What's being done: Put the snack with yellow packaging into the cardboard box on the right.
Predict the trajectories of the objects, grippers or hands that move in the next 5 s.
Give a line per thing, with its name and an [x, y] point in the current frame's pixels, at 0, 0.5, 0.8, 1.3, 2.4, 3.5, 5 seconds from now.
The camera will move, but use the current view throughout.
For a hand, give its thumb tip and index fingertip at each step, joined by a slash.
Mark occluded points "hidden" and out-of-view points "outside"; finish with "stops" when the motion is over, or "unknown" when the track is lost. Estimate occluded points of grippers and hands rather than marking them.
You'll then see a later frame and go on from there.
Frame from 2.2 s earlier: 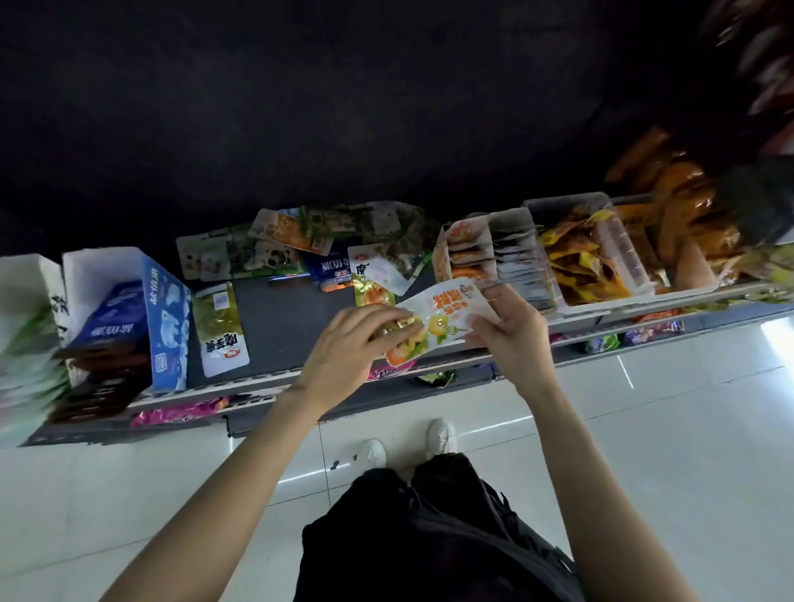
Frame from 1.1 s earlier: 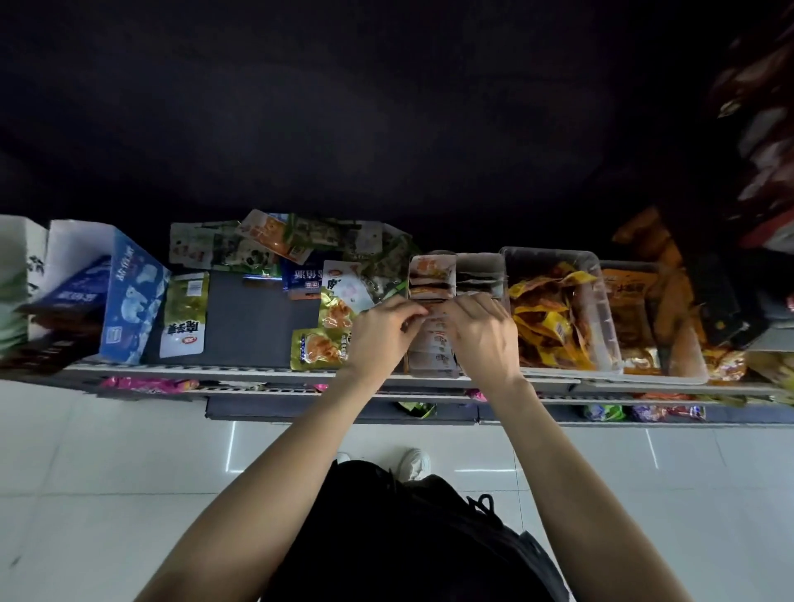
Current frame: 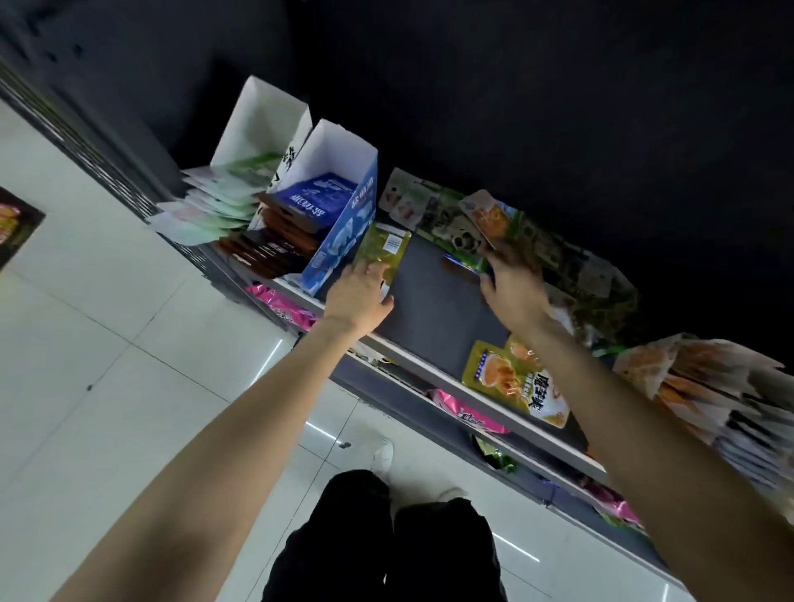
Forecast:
orange and white snack packet: [493, 221] [442, 288] [440, 287] [552, 355] [750, 365] hidden hidden
yellow and white snack packet: [515, 384] [515, 384] [515, 384] [515, 384] [515, 384] [521, 386] outside
green panda snack packet: [564, 258] [526, 277] stops
left hand: [390, 294]/[384, 262] [391, 291]/[388, 265] [425, 290]/[407, 248] [513, 369]/[523, 349] [724, 393]/[726, 378] [510, 352]/[507, 317] [769, 412]/[785, 358]
right hand: [488, 274]/[487, 252] [462, 312]/[455, 289] [473, 289]/[468, 284] [605, 359]/[628, 338] outside/[788, 367] [571, 391]/[576, 352] outside

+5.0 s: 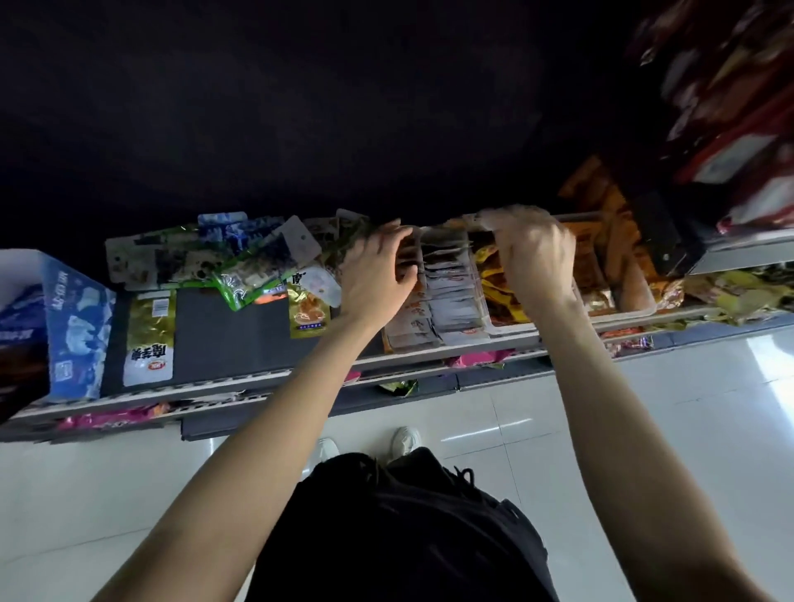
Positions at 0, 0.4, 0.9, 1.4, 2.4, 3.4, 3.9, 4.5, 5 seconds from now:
yellow and white snack packet: [478, 222] [443, 230] [447, 225] stops
yellow and white snack packet with barcode sticker: [151, 336] [151, 336] [151, 336] [150, 322] [327, 313] [448, 274] hidden hidden hidden
yellow and white snack packet: [308, 305] [308, 305] [308, 305] [308, 305] [308, 305] [308, 305] [308, 305] [297, 298] [281, 298]
left hand: [415, 263]/[405, 225] [418, 259]/[411, 219] [275, 339]/[277, 329] [179, 350]/[148, 320] [313, 293]/[336, 292] [439, 293]/[424, 264] [430, 295]/[428, 277] [294, 316]/[276, 293] [281, 313]/[270, 285]
right hand: [512, 233]/[485, 219] [448, 247]/[448, 253] [334, 350]/[315, 342] [265, 343]/[280, 317] [351, 316]/[351, 309] [469, 275]/[457, 269] [471, 293]/[460, 284] [313, 314]/[311, 293] [311, 303]/[317, 275]

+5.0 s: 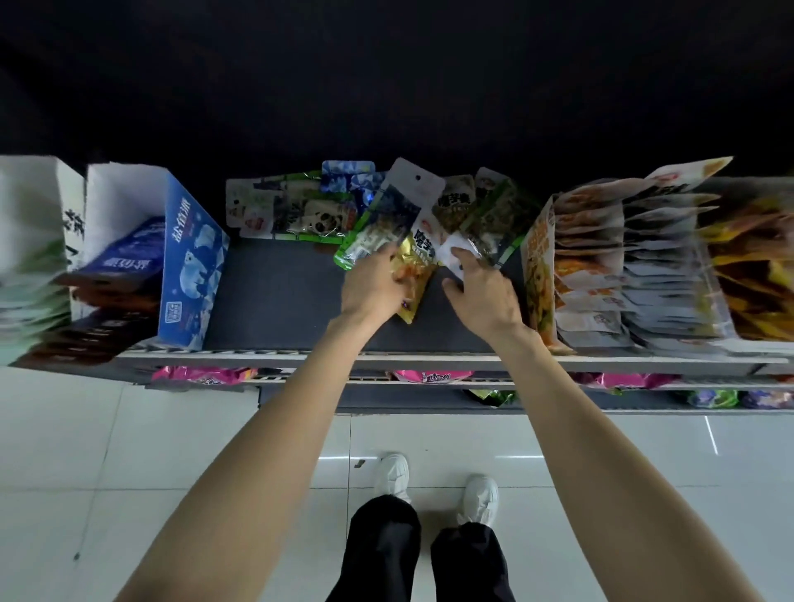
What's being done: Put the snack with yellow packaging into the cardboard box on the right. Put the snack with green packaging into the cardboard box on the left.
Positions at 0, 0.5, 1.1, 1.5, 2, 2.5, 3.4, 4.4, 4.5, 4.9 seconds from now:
yellow and white snack packet: [416, 263] [611, 285] outside [708, 233] [673, 244] hidden hidden hidden hidden hidden
green panda snack packet: [486, 230] [486, 230] [486, 230] [486, 230] [486, 230] [486, 230] [516, 273] [58, 283] [24, 209] outside
left hand: [410, 282]/[399, 247] [568, 282]/[585, 253] [660, 283]/[659, 272] [653, 285]/[659, 264] [643, 290]/[652, 268] [443, 271]/[428, 242] [521, 265]/[518, 179] outside outside [3, 330]/[9, 297]
right hand: [448, 275]/[456, 242] [638, 309]/[660, 273] outside [746, 236]/[735, 225] [713, 245]/[691, 242] [519, 320]/[498, 298] [604, 238]/[612, 200] [76, 273]/[55, 263] [26, 209]/[10, 193] outside

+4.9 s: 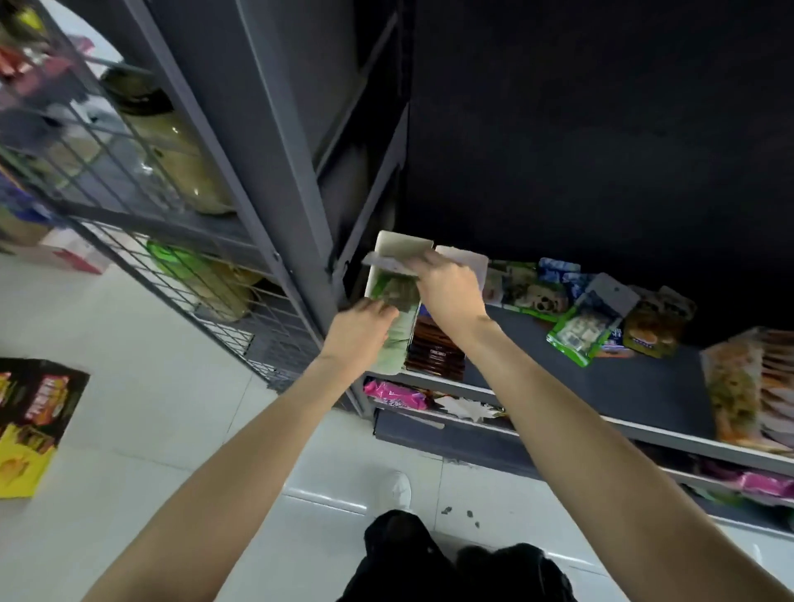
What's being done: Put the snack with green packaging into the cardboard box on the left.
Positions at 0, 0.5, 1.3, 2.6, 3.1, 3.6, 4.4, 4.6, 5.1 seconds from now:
green panda snack packet: [395, 276] [389, 295] [383, 288] hidden hidden hidden hidden hidden hidden
green panda snack packet: [593, 319] [593, 319] [597, 319] [449, 228] [390, 284] [407, 287] hidden hidden hidden
green panda snack packet: [527, 294] [527, 294] [527, 294] [527, 294] [527, 294] [527, 294] [523, 325] [538, 335] [569, 363]
left hand: [379, 343]/[389, 323] [388, 343]/[394, 332] [560, 348]/[544, 324] [386, 323]/[404, 294] [372, 340]/[394, 327] [467, 319]/[459, 316] [523, 333]/[495, 303] [529, 345]/[496, 305] [565, 352]/[563, 339]
right hand: [431, 279]/[403, 257] [396, 305]/[390, 282] [592, 377]/[581, 344] [466, 236]/[476, 219] [417, 279]/[409, 280] [510, 314]/[495, 302] [545, 343]/[538, 322] [545, 354]/[554, 314] [585, 359]/[584, 340]

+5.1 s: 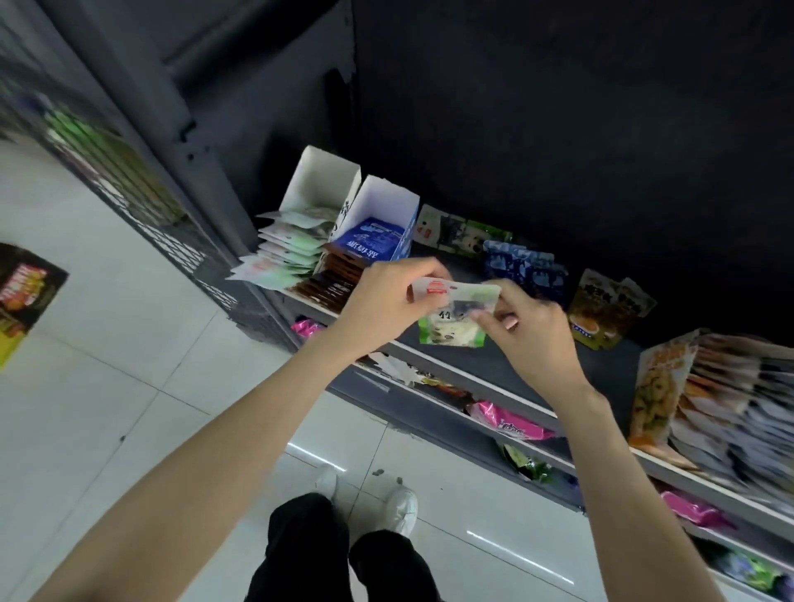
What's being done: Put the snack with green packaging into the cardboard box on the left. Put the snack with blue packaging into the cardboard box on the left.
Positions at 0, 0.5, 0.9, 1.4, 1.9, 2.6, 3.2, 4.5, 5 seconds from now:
green panda snack packet: [453, 313] [355, 177] [332, 153] [313, 185] [304, 202] [314, 204] [314, 204] hidden hidden
blue polar bear snack packet: [546, 283] [546, 283] [546, 283] [546, 283] [546, 283] [546, 283] [554, 323] [482, 237] [355, 233]
left hand: [447, 297]/[448, 283] [266, 227]/[282, 200] [270, 227]/[298, 220] [268, 230]/[299, 217] [285, 241]/[296, 234] [460, 301]/[466, 280] [536, 358]/[546, 330] [368, 267]/[374, 247] [341, 257]/[351, 254]
right hand: [471, 311]/[476, 292] [405, 183]/[402, 170] [369, 158]/[374, 149] [351, 188]/[325, 170] [333, 237]/[314, 204] [536, 351]/[530, 330] [548, 381]/[545, 359] [497, 236]/[517, 258] [385, 214]/[362, 199]

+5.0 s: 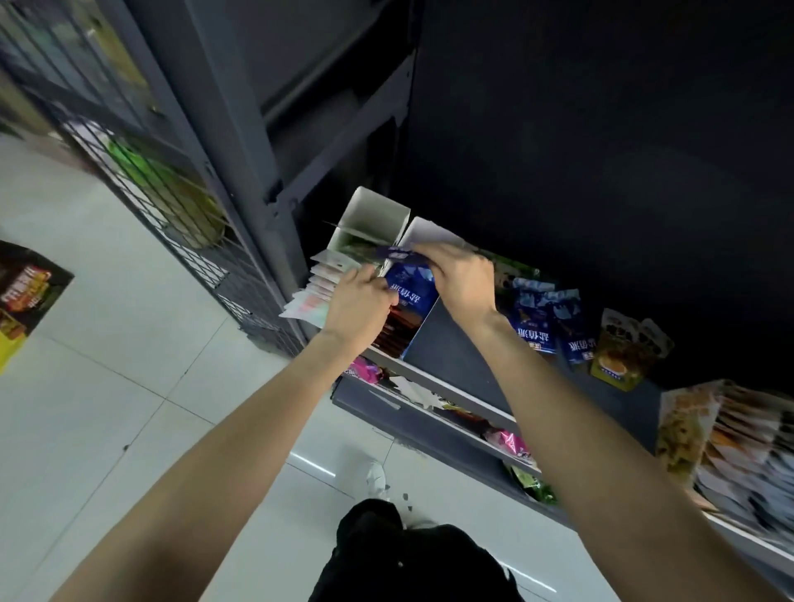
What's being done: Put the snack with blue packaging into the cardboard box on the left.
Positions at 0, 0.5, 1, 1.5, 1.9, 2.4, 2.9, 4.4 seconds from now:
blue polar bear snack packet: [532, 317] [532, 317] [532, 310] [481, 339] [477, 338] [502, 305] [442, 234] [419, 276]
left hand: [389, 297]/[397, 293] [387, 303]/[388, 304] [425, 317]/[422, 293] [407, 330]/[414, 314] [405, 321]/[411, 309] [499, 309]/[512, 267] [430, 217]/[434, 212] [397, 280]/[398, 272]
right hand: [438, 261]/[416, 245] [427, 292]/[420, 287] [511, 339]/[524, 321] [487, 370]/[519, 340] [485, 360]/[518, 320] [522, 316]/[527, 295] [464, 236]/[462, 228] [451, 290]/[441, 286]

